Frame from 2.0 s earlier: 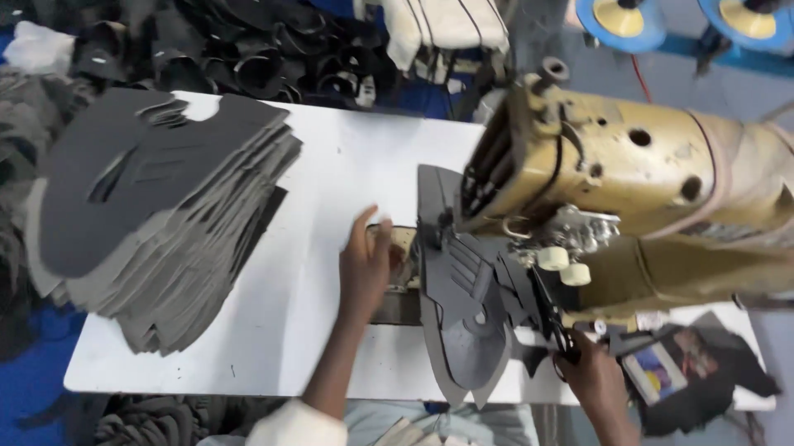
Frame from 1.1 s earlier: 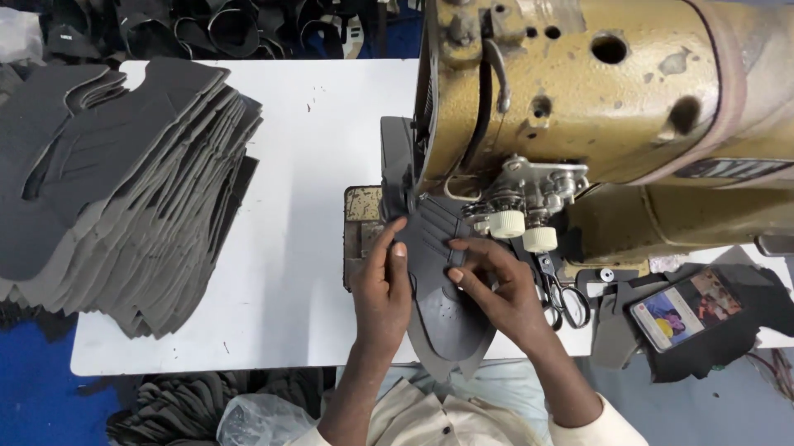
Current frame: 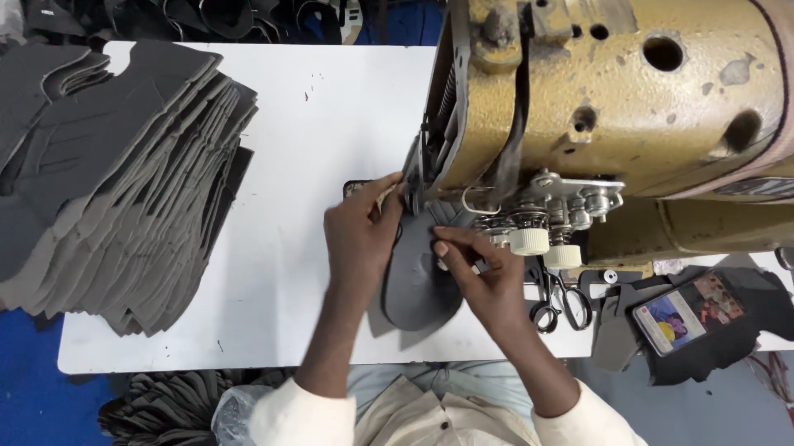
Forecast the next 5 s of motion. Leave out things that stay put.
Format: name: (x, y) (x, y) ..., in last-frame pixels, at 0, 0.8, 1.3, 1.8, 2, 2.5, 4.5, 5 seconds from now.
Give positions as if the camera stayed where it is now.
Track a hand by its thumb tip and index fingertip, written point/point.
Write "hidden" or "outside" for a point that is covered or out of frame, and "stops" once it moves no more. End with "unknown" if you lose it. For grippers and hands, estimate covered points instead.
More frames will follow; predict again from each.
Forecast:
dark grey shoe upper: (424, 242) (403, 233) (395, 226) (393, 221) (395, 220) (414, 240) (417, 214) (410, 218)
left hand: (402, 192)/(398, 173) (392, 197)/(386, 182) (394, 179)/(393, 169) (394, 175)/(394, 167) (395, 176)/(395, 165) (395, 177)/(390, 166) (401, 200)/(391, 191) (392, 200)/(381, 186)
right hand: (441, 250)/(440, 234) (447, 264)/(427, 225) (454, 266)/(420, 220) (449, 290)/(443, 278) (427, 297)/(415, 286) (471, 279)/(479, 277) unknown

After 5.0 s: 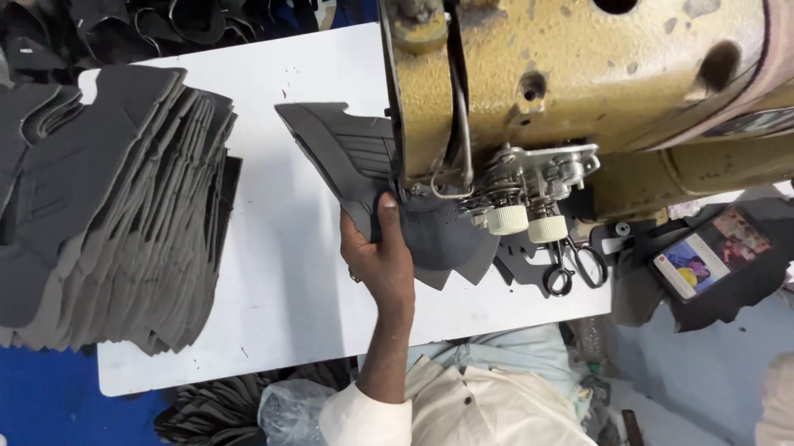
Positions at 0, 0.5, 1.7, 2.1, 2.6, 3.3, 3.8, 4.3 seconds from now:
dark grey shoe upper: (409, 211) (388, 205) (362, 201) (362, 177) (365, 171) (364, 222) stops
dark grey shoe upper: (52, 180) (52, 180) (52, 180) (52, 180) (52, 180) (55, 211) (325, 370) (333, 355)
small dark overlay strip: hidden hidden hidden hidden hidden (527, 253) (462, 297) (391, 324)
left hand: (385, 199)/(373, 184) (359, 193)/(357, 177) (379, 219)/(365, 201) (375, 189)/(370, 168) (370, 189)/(367, 171) (95, 284)/(12, 269) (391, 384)/(344, 364) (331, 411)/(311, 398)

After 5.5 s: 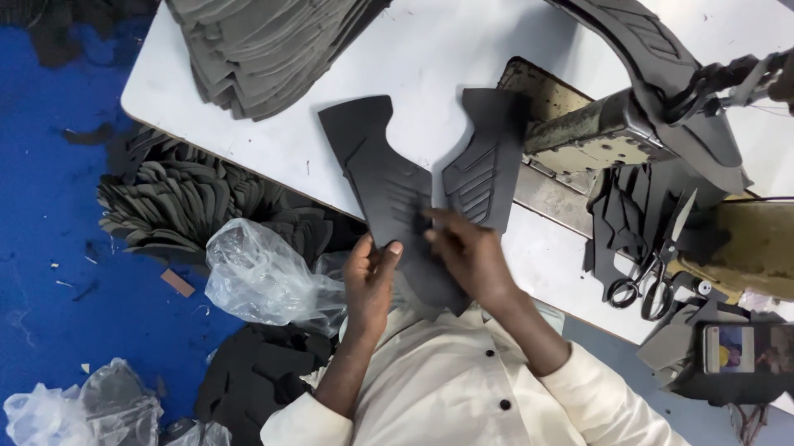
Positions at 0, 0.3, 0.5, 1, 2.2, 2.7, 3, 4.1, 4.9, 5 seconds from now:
left hand: (397, 245)/(396, 234) (395, 248)/(390, 230) (398, 247)/(392, 234) (406, 247)/(391, 234) (407, 254)/(395, 240) (404, 255)/(394, 242) (406, 253)/(394, 240) (377, 215)/(372, 211) (359, 202)/(354, 193) (356, 206)/(359, 194)
right hand: (430, 238)/(423, 214) (434, 248)/(432, 237) (429, 246)/(428, 237) (445, 238)/(437, 227) (424, 252)/(427, 241) (435, 243)/(423, 236) (454, 237)/(439, 225) (427, 250)/(430, 242) (420, 255)/(425, 246) (428, 264)/(431, 255)

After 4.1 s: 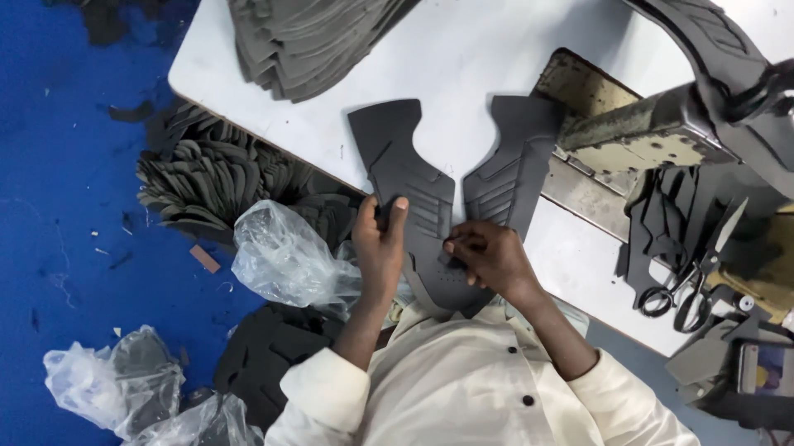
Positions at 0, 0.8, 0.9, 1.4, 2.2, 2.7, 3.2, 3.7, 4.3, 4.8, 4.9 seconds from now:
dark grey shoe upper: (444, 217) (441, 218) (443, 219) (500, 258) (570, 259) (587, 253) (605, 236) (607, 227) (611, 212) (595, 201) (597, 197)
small dark overlay strip: (434, 204) (431, 205) (436, 208) (516, 250) hidden hidden hidden hidden hidden hidden hidden
left hand: (403, 208)/(397, 205) (386, 195)/(381, 186) (384, 198)/(386, 187) (487, 236)/(485, 229) (597, 224)/(598, 195) (621, 195)/(616, 167) (645, 171)/(638, 145) (651, 156)/(646, 139) (663, 132)/(647, 106) (661, 125)/(644, 81) (662, 123)/(648, 82)
right hand: (450, 246)/(453, 239) (443, 251)/(448, 242) (450, 260)/(454, 251) (519, 275)/(541, 241) (628, 244)/(648, 202) (658, 213)/(671, 170) (679, 189)/(684, 147) (683, 171)/(694, 154) (688, 149)/(697, 137) (641, 172)/(676, 147) (641, 172)/(686, 145)

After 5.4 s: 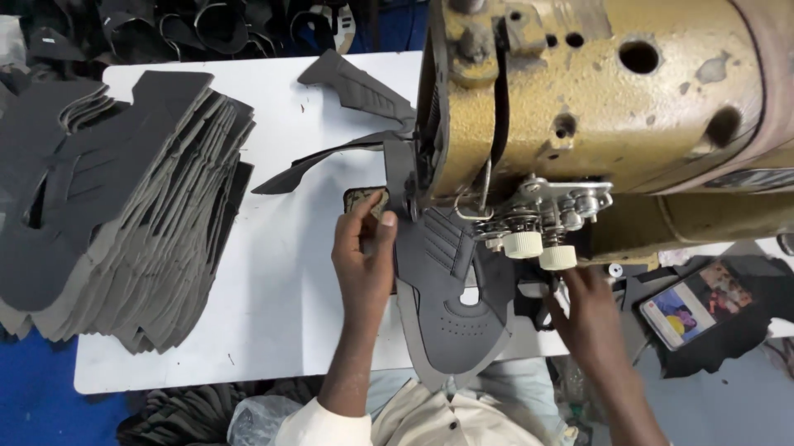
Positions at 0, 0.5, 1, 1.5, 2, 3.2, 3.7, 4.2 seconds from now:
dark grey shoe upper: (372, 136) (354, 98) (265, 44) (245, 41) hidden hidden hidden hidden
dark grey shoe upper: (449, 260) (445, 253) (445, 253) (445, 253) (452, 259) (440, 244) (423, 251) (409, 256)
black-handled scissors: (553, 287) (562, 295) (460, 227) (543, 271) (554, 289) (562, 282) stops
left hand: (390, 217)/(378, 194) (346, 80)/(376, 67) (361, 66)/(376, 51) (278, 70)/(276, 64) (415, 266)/(385, 222) (404, 234)/(392, 215) (401, 200)/(401, 185) (398, 209)/(389, 189)
right hand: (546, 293)/(556, 262) (562, 308)/(570, 279) (474, 226)/(496, 197) (548, 297)/(562, 265) (548, 300)/(554, 276) (458, 261)/(460, 240) (437, 260)/(436, 244) (445, 274)/(424, 238)

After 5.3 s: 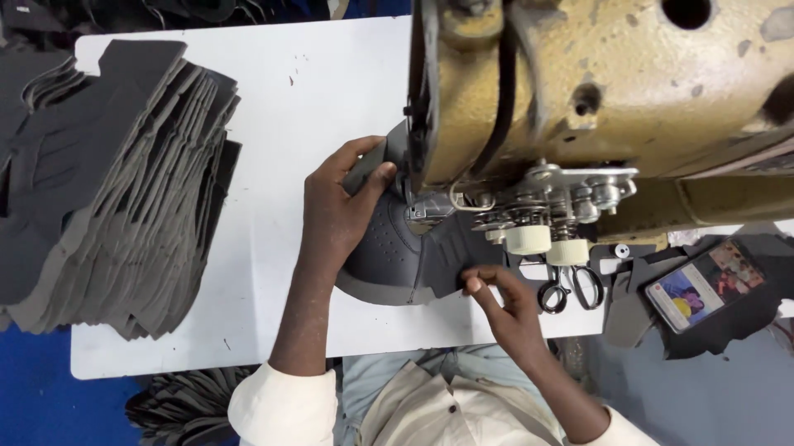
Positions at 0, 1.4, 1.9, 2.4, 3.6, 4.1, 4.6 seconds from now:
dark grey shoe upper: (409, 235) (414, 225) (412, 225) (409, 227) (413, 194) (411, 191) (409, 189)
left hand: (394, 168)/(385, 144) (399, 170)/(394, 158) (393, 167)/(389, 154) (381, 160)/(388, 160) (372, 188)/(374, 184) (383, 202)/(373, 193) (375, 168)/(375, 168)

